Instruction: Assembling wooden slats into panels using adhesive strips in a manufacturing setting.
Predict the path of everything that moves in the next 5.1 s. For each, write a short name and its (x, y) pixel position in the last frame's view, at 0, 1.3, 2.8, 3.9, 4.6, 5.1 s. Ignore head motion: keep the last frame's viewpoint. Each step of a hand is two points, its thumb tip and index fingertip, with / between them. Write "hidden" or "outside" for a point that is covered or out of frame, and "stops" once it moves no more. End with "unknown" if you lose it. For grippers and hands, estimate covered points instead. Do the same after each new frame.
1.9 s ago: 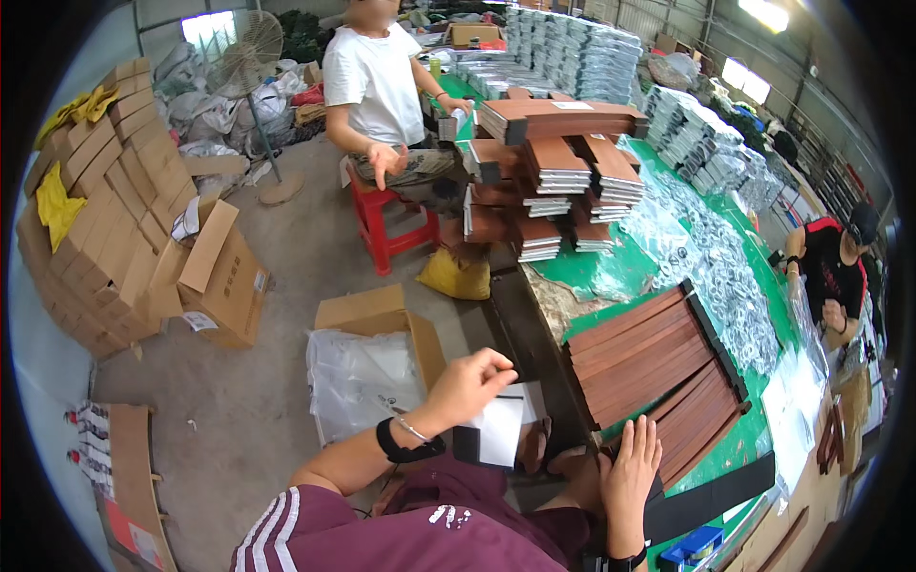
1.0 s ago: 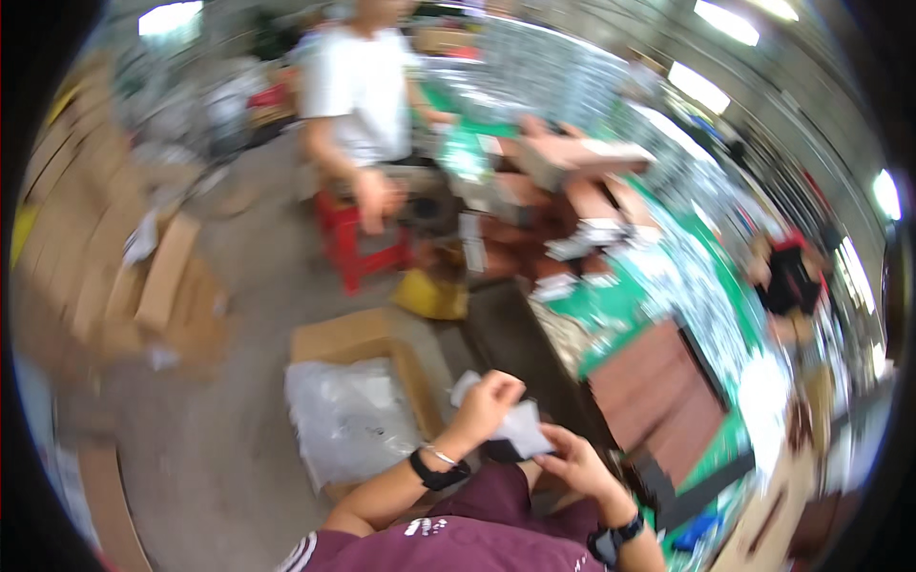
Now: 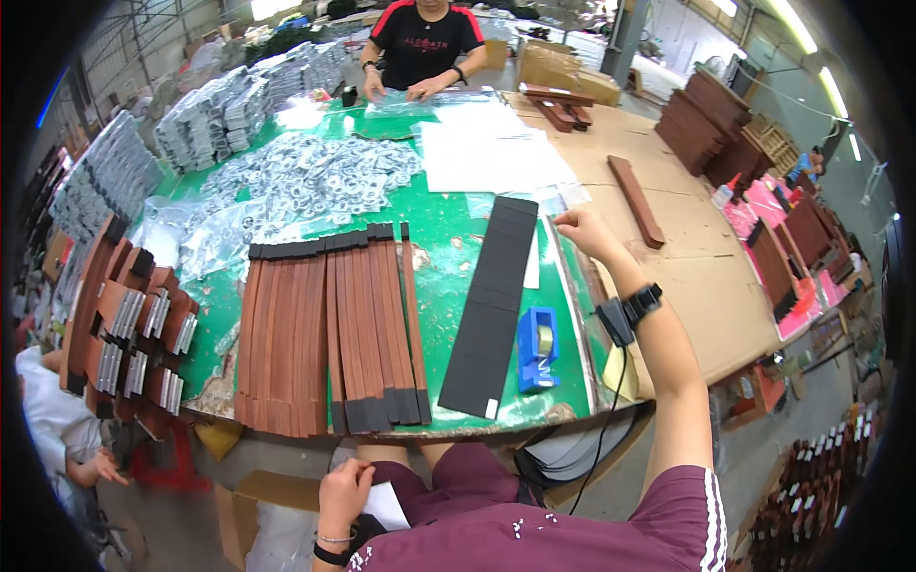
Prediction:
black adhesive pad sheet with white backing: (381, 511) (474, 489) (379, 540) (172, 489) (170, 467) (159, 469)
small black adhesive pad: hidden hidden (350, 430) (360, 404) (562, 337) (495, 407)
left hand: (371, 471)/(364, 468) (497, 432)/(483, 433) (347, 468)/(331, 445) (119, 481)/(122, 478) (100, 477)/(99, 465) (102, 484)/(98, 486)
right hand: (557, 229)/(555, 223) (495, 421)/(489, 410) (361, 435)/(345, 424) (366, 417)/(352, 391) (542, 357)/(551, 323) (501, 422)/(487, 395)

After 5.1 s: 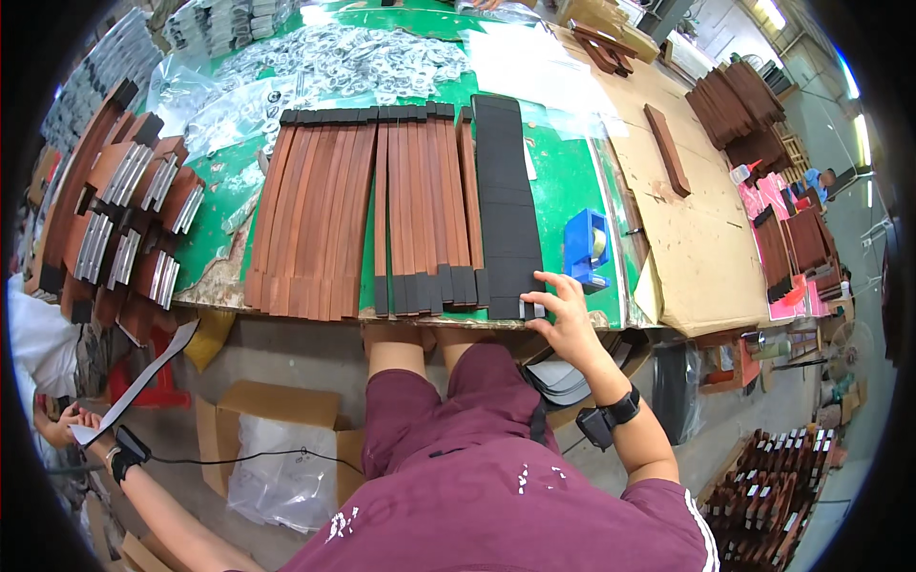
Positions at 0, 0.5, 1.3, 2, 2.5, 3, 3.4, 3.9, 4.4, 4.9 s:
black adhesive pad sheet with white backing: (139, 383) (130, 382) (239, 413) (345, 392) (331, 381) (338, 392) (342, 378) (353, 414) (378, 410) (375, 405)
small black adhesive pad: (530, 309) (526, 301) (549, 298) (529, 303) stops
left hand: (79, 412)/(74, 415) (77, 403)/(72, 407) (208, 322)/(207, 299) (274, 298)/(262, 278) (315, 355)/(311, 347) (315, 343)/(296, 319) (328, 330)/(321, 316) (363, 368)/(351, 372) (376, 356)/(348, 330) (362, 343)/(346, 337)
right hand: (532, 326)/(526, 294) (529, 324)/(526, 287) (551, 306)/(558, 287) (376, 384)/(348, 318) (324, 329)/(287, 312) (356, 384)/(342, 365) (358, 381)/(357, 368) (369, 346)/(367, 326) (370, 345)/(366, 325) (381, 321)/(365, 279)

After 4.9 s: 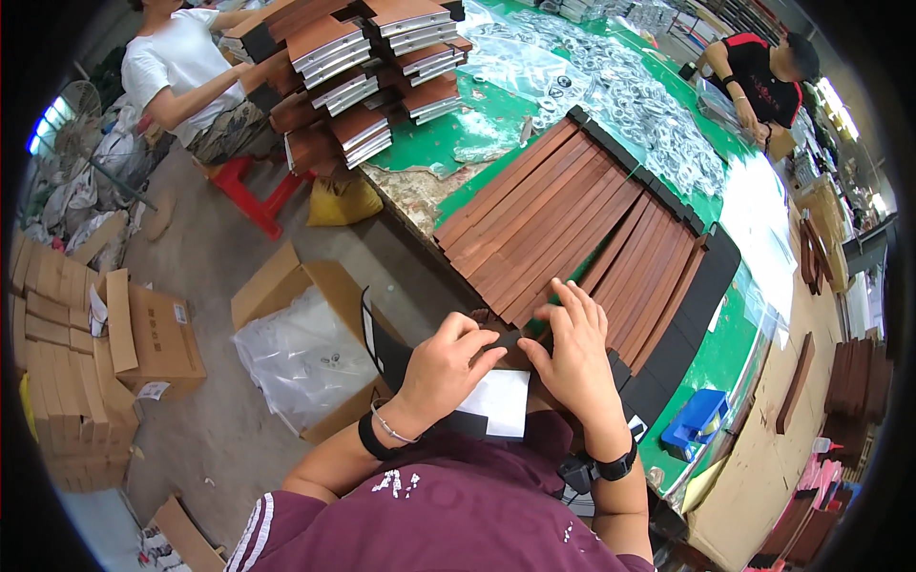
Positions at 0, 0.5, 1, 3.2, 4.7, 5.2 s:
black adhesive pad sheet with white backing: (465, 405) (491, 401) (495, 399) (482, 401) stops
small black adhesive pad: (507, 342) (530, 327) (524, 326) (515, 330) (506, 331) (513, 337)
reddish-brown wooden slat: (578, 255) (600, 253) (596, 253) (583, 254) (570, 256) (570, 254)
left hand: (500, 351)/(492, 335) (524, 346)/(511, 332) (518, 340)/(504, 330) (508, 345)/(500, 328) (480, 349)/(477, 336) (481, 360)/(483, 341)
right hand: (527, 347)/(546, 305) (535, 351)/(554, 297) (534, 350)/(552, 299) (530, 341)/(526, 304) (529, 368)/(551, 313) (528, 377)/(551, 317)

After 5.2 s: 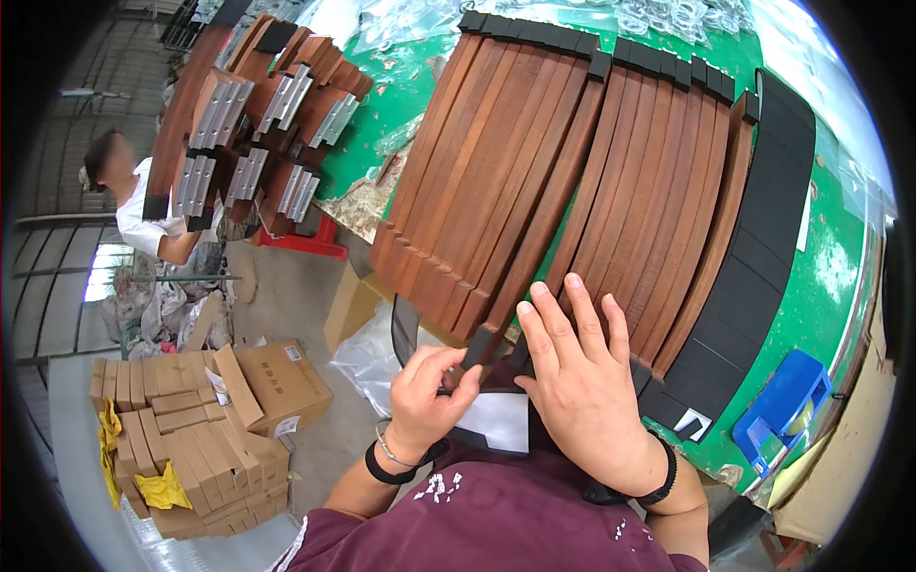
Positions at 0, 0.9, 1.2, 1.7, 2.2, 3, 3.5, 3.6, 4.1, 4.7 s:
black adhesive pad sheet with white backing: (475, 423) (445, 398) (459, 421) (453, 422) (487, 404) (498, 394) stops
small black adhesive pad: (482, 347) (514, 334) stops
small black adhesive pad: hidden hidden (460, 409) (462, 367) (481, 327) (482, 316) (484, 311) (483, 311) (479, 322) (488, 316)
reddish-brown wooden slat: (548, 204) (590, 182) stops
reddish-brown wooden slat: (525, 196) (525, 196) (525, 196) (525, 196) (542, 193) (549, 181) (552, 179) (550, 182) (549, 191) (556, 177)
left hand: (475, 368)/(464, 352) (432, 313)/(421, 295) (488, 375)/(468, 344) (477, 364)/(458, 351) (500, 337)/(479, 324) (496, 320)/(479, 311) (498, 317)/(480, 310) (498, 317)/(479, 310) (497, 335)/(474, 319) (502, 321)/(481, 314)
right hand: (530, 380)/(529, 309) (468, 434)/(461, 422) (486, 421)/(467, 422) (497, 356)/(484, 327) (531, 312)/(523, 284) (519, 314)/(512, 275) (519, 313)/(513, 276) (516, 313)/(504, 277) (519, 314)/(494, 283) (522, 304)/(499, 274)

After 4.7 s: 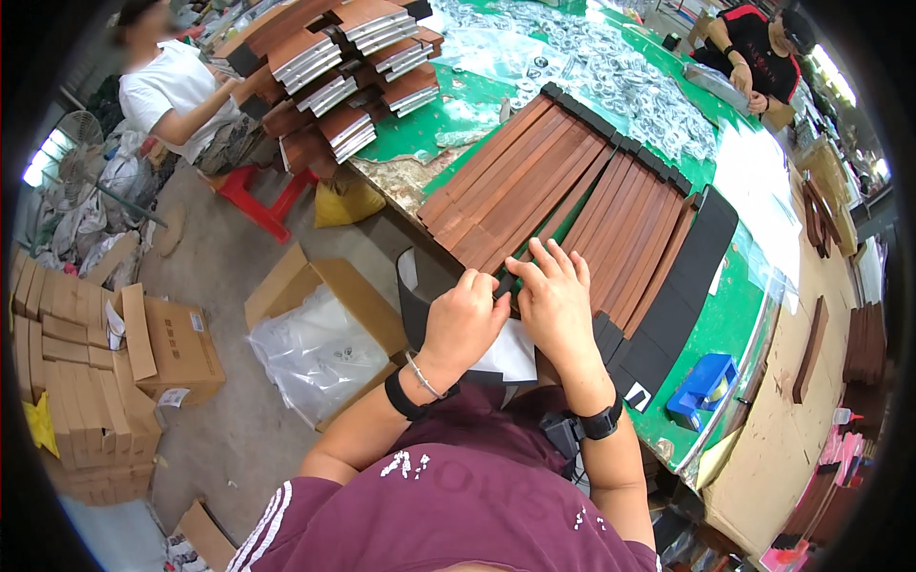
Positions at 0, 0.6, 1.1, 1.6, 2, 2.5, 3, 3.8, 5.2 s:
black adhesive pad sheet with white backing: (487, 360) (455, 333) (441, 368) (457, 352) (480, 350) (486, 346) (485, 345) (478, 357) (450, 368)
small black adhesive pad: (505, 283) (526, 287) (526, 287) hidden hidden hidden hidden hidden hidden
small black adhesive pad: hidden hidden (484, 315) (469, 288) (497, 280) (499, 275) (499, 275) (497, 282) hidden
reddish-brown wooden slat: (545, 204) (545, 204) (545, 204) (545, 204) (561, 204) (561, 201) (561, 200) (559, 204) (569, 203)
left hand: (504, 296)/(491, 286) (461, 265)/(448, 248) (470, 319)/(465, 278) (472, 302)/(461, 287) (498, 298)/(484, 282) (497, 289)/(485, 280) (498, 285)/(485, 280) (501, 303)/(485, 284) (446, 329)/(448, 340)
right hand: (522, 287)/(511, 260) (475, 364)/(473, 339) (490, 328)/(497, 311) (525, 271)/(539, 204) (530, 278)/(522, 254) (521, 277)/(521, 248) (520, 279)/(521, 247) (518, 287)/(501, 257) (515, 291)/(492, 259)

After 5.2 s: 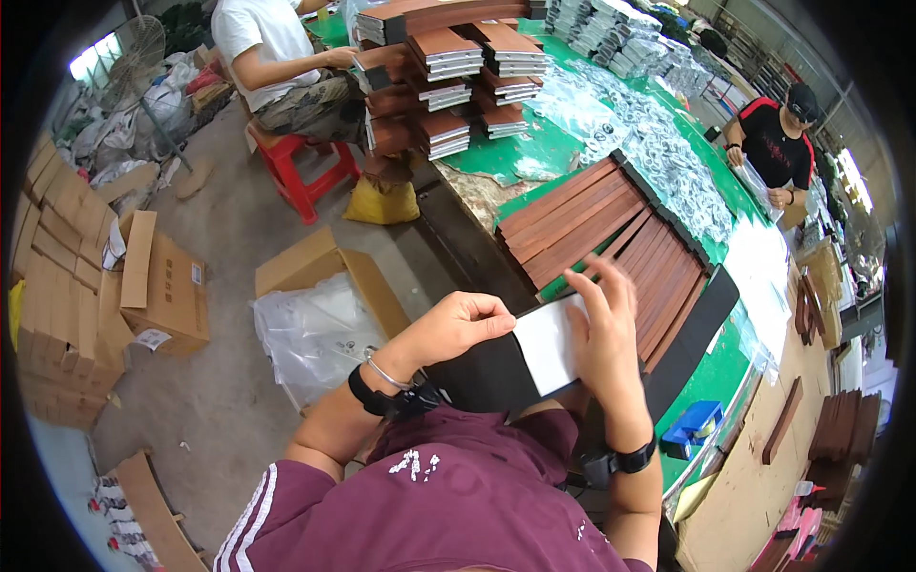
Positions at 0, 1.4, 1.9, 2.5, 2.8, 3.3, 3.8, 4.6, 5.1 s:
black adhesive pad sheet with white backing: (508, 363) (441, 367) (516, 351) (508, 356) stops
small black adhesive pad: hidden (558, 291) (539, 300) (538, 299) (541, 291) (539, 292) (540, 292) (533, 294) (544, 297)
left hand: (512, 328)/(507, 340) (455, 328)/(461, 296) (529, 311)/(527, 291) (528, 313)/(522, 296) (535, 306)/(527, 292) (532, 305)/(525, 291) (534, 305)/(526, 292) (529, 307)/(522, 296) (541, 313)/(533, 297)
right hand: (578, 308)/(572, 276) (568, 287)/(575, 279) (546, 303)/(551, 294) (538, 317)/(562, 276) (542, 321)/(569, 267) (540, 318)/(572, 266) (540, 315)/(568, 267) (539, 312)/(540, 274) (550, 313)/(552, 277)

